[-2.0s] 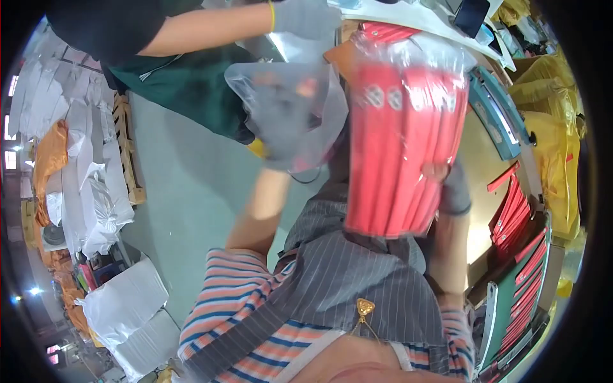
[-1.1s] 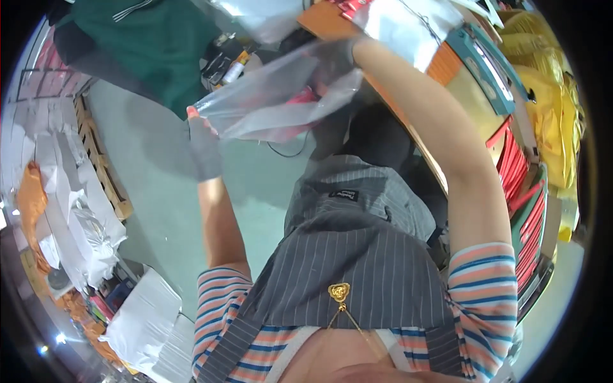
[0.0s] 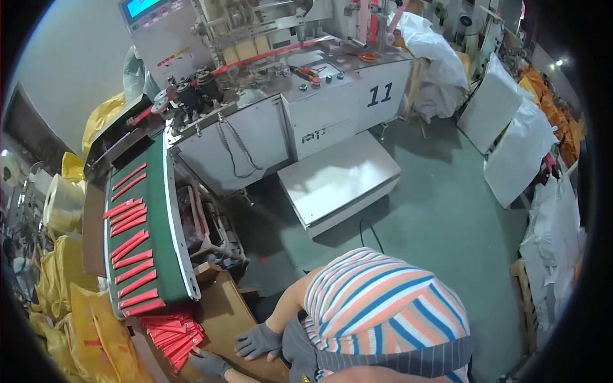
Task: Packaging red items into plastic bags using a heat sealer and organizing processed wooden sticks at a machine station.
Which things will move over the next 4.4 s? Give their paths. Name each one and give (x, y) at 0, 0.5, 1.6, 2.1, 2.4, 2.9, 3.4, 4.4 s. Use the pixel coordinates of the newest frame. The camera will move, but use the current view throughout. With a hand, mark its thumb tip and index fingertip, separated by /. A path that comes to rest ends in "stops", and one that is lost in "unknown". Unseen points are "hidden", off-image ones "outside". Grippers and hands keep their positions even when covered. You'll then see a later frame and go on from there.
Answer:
bundle of red sleeves: (174, 335) (174, 335) (174, 335) (174, 335) (180, 340) (195, 348) (200, 347) (198, 337)
left hand: (195, 350)/(189, 356) (211, 369)/(205, 379) (214, 368)/(205, 378) (214, 362)/(204, 372) (218, 366)/(208, 375) (199, 367)/(194, 376) (201, 367)/(197, 376) outside
right hand: (273, 360)/(247, 359) (271, 360)/(246, 358) (273, 355)/(248, 355) (265, 359)/(239, 354) (176, 355)/(146, 332) (197, 363)/(178, 348) (179, 339)/(177, 334) outside

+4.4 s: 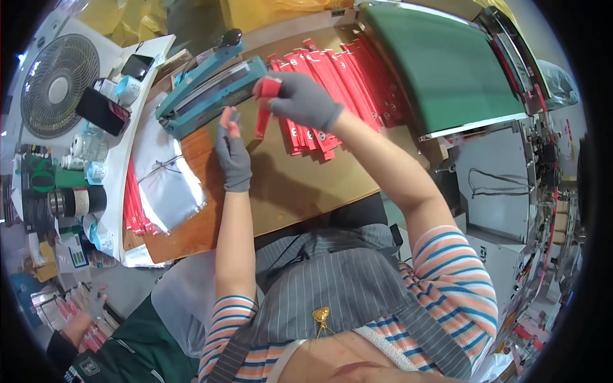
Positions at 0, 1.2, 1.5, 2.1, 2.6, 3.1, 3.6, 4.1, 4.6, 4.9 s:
bundle of red sleeves: (337, 96) (337, 96) (337, 96) (311, 104) (282, 110) (289, 148) (304, 232) (304, 229) (319, 237) (306, 229)
single red sleeve: (265, 108) (242, 125) (241, 126) hidden hidden hidden hidden hidden hidden hidden
small clear plastic bag: hidden hidden hidden hidden hidden hidden hidden (222, 175) (281, 146) (298, 217)
left hand: (233, 123)/(229, 108) (244, 119)/(251, 120) (243, 119)/(251, 121) (303, 84)/(296, 93) (302, 153)/(275, 105) (305, 188)/(291, 139) (204, 194)/(196, 192) (234, 186)/(239, 181) (300, 202)/(287, 208) (303, 249)/(293, 251)
right hand: (263, 100)/(262, 92) (230, 47)/(238, 48) (229, 48)/(238, 48) (301, 83)/(320, 78) (302, 144)/(304, 71) (289, 199)/(287, 114) (264, 186)/(262, 191) (264, 180)/(249, 177) (316, 173)/(284, 153) (321, 240)/(319, 231)

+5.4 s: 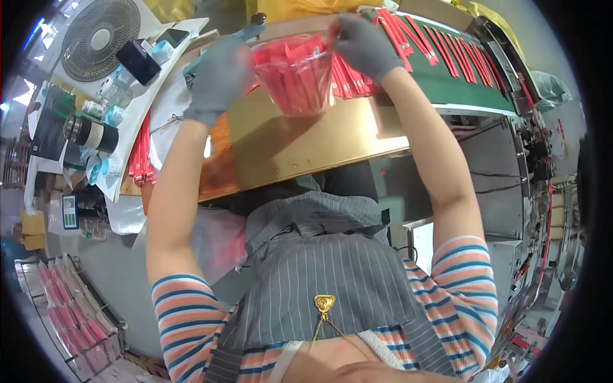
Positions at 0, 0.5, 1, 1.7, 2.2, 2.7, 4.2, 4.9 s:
teal heat sealer: (225, 48) (225, 48) (233, 59) (225, 69) (233, 65) stops
bundle of red sleeves: (295, 77) (279, 87) (270, 117) (252, 112) (233, 124) (226, 127) stops
small clear plastic bag: (295, 75) (278, 86) (270, 113) (252, 110) (232, 120) (226, 124) stops
single red sleeve: (284, 63) (284, 63) (284, 63) (284, 63) (298, 67) (314, 98) hidden hidden
bundle of red sleeves: (352, 79) (352, 79) (352, 79) (352, 79) (352, 79) (352, 79) (313, 79) (299, 80)
left hand: (251, 65)/(255, 72) (253, 48)/(261, 48) (257, 93)/(256, 90) (233, 88)/(235, 87) (221, 104)/(215, 97) (318, 96)/(302, 83) (318, 104)/(304, 67) (311, 100)/(298, 77)
right hand: (332, 39)/(333, 38) (302, 47)/(312, 30) (259, 14)/(270, 12) (258, 33)/(267, 32) (288, 95)/(292, 90) (438, 45)/(454, 51) (310, 101)/(318, 41) (292, 85)/(302, 42)

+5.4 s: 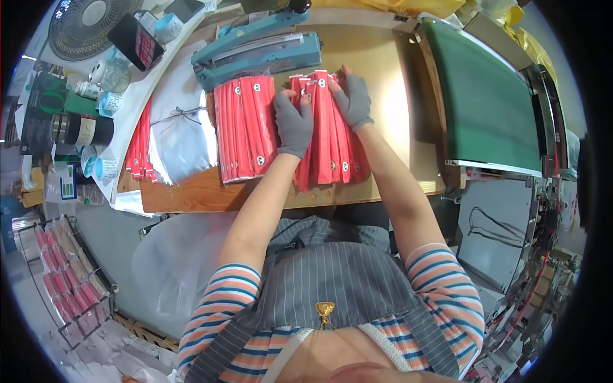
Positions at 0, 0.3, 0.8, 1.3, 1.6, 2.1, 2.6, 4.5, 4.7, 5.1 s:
bundle of red sleeves: (328, 129) (327, 131) (326, 130) (327, 134) (327, 134) (327, 134) (323, 130) (315, 219) (313, 224) (320, 218)
single red sleeve: hidden hidden (287, 129) (274, 99) (272, 98) (273, 99) hidden hidden hidden hidden
small clear plastic bag: hidden hidden hidden hidden hidden hidden hidden (183, 137) (237, 168) (309, 133)
left hand: (308, 98)/(293, 92) (311, 98)/(299, 99) (281, 91)/(277, 98) (262, 54)/(261, 67) (269, 59)/(274, 66) (269, 63)/(274, 69) (321, 112)/(283, 102) (150, 123)/(167, 130) (266, 150)/(269, 147) (335, 142)/(319, 145)
right hand: (333, 84)/(345, 67) (335, 83)/(345, 69) (340, 74)/(347, 63) (285, 18)/(295, 19) (295, 21)/(297, 20) (290, 17)/(298, 19) (334, 104)/(353, 99) (294, 163)/(273, 139) (295, 155)/(284, 147) (317, 153)/(299, 137)

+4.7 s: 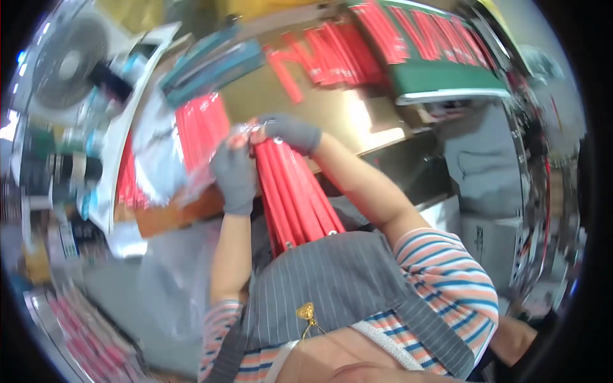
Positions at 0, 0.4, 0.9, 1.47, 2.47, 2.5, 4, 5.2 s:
large translucent plastic sack: (182, 273) (182, 273) (182, 273) (182, 273) (182, 273) (182, 273) (182, 273) (187, 288)
teal heat sealer: (211, 69) (211, 69) (211, 69) (211, 69) (198, 64) (193, 66) (209, 72) (209, 72)
bundle of red sleeves: (203, 129) (203, 129) (203, 129) (203, 129) (203, 129) (203, 129) (210, 229) hidden
small clear plastic bag: (202, 125) (202, 125) (202, 125) (202, 125) (202, 125) (202, 125) (206, 228) hidden
bundle of red sleeves: (292, 196) (297, 189) (298, 181) (301, 76) (252, 118) (247, 118) (215, 204) hidden
small clear plastic bag: (211, 163) (259, 112) (296, 168) (298, 74) (249, 109) (244, 110) (210, 202) hidden
left hand: (231, 141)/(234, 138) (281, 110)/(271, 120) (283, 183)/(274, 188) (243, 57)/(246, 55) (238, 100)/(239, 97) (233, 100)/(235, 97) (173, 259)/(164, 248) (197, 340)/(205, 340)
right hand: (255, 136)/(245, 136) (271, 127)/(255, 121) (311, 186)/(315, 180) (341, 48)/(338, 44) (230, 5)/(242, 2) (218, 13)/(230, 8) (240, 178)/(227, 175) (173, 257)/(142, 255)

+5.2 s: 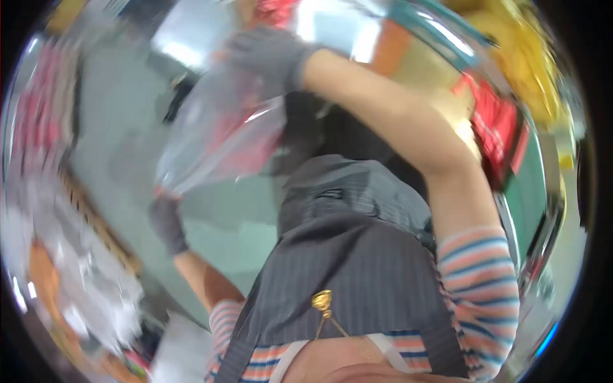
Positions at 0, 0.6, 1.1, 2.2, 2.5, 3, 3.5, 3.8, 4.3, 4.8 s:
large translucent plastic sack: (222, 129) (264, 101) stops
teal heat sealer: (443, 34) (443, 34) (443, 34) (443, 34) (443, 34) (443, 34) (443, 34) (443, 34) (432, 31) (422, 32)
bundle of red sleeves: (493, 124) (478, 115) (469, 117) (480, 107) (475, 104) (414, 90) (387, 76) (390, 79) (392, 87) (392, 87)
left hand: (165, 186)/(171, 194) (432, 80)/(422, 65) (479, 99)/(458, 99) (479, 126)/(480, 86) (470, 123)/(476, 89) (425, 68)/(420, 58) (410, 65)/(404, 60) (401, 66)/(398, 58) (420, 42)/(418, 45) (428, 42)/(425, 47)
right hand: (264, 89)/(238, 53) (489, 114)/(502, 130) (492, 113)/(490, 131) (482, 131)/(500, 96) (479, 123)/(498, 92) (444, 75)/(434, 71) (418, 65)/(425, 66) (423, 68)/(447, 69) (475, 26)/(480, 33) (466, 35)/(465, 41)

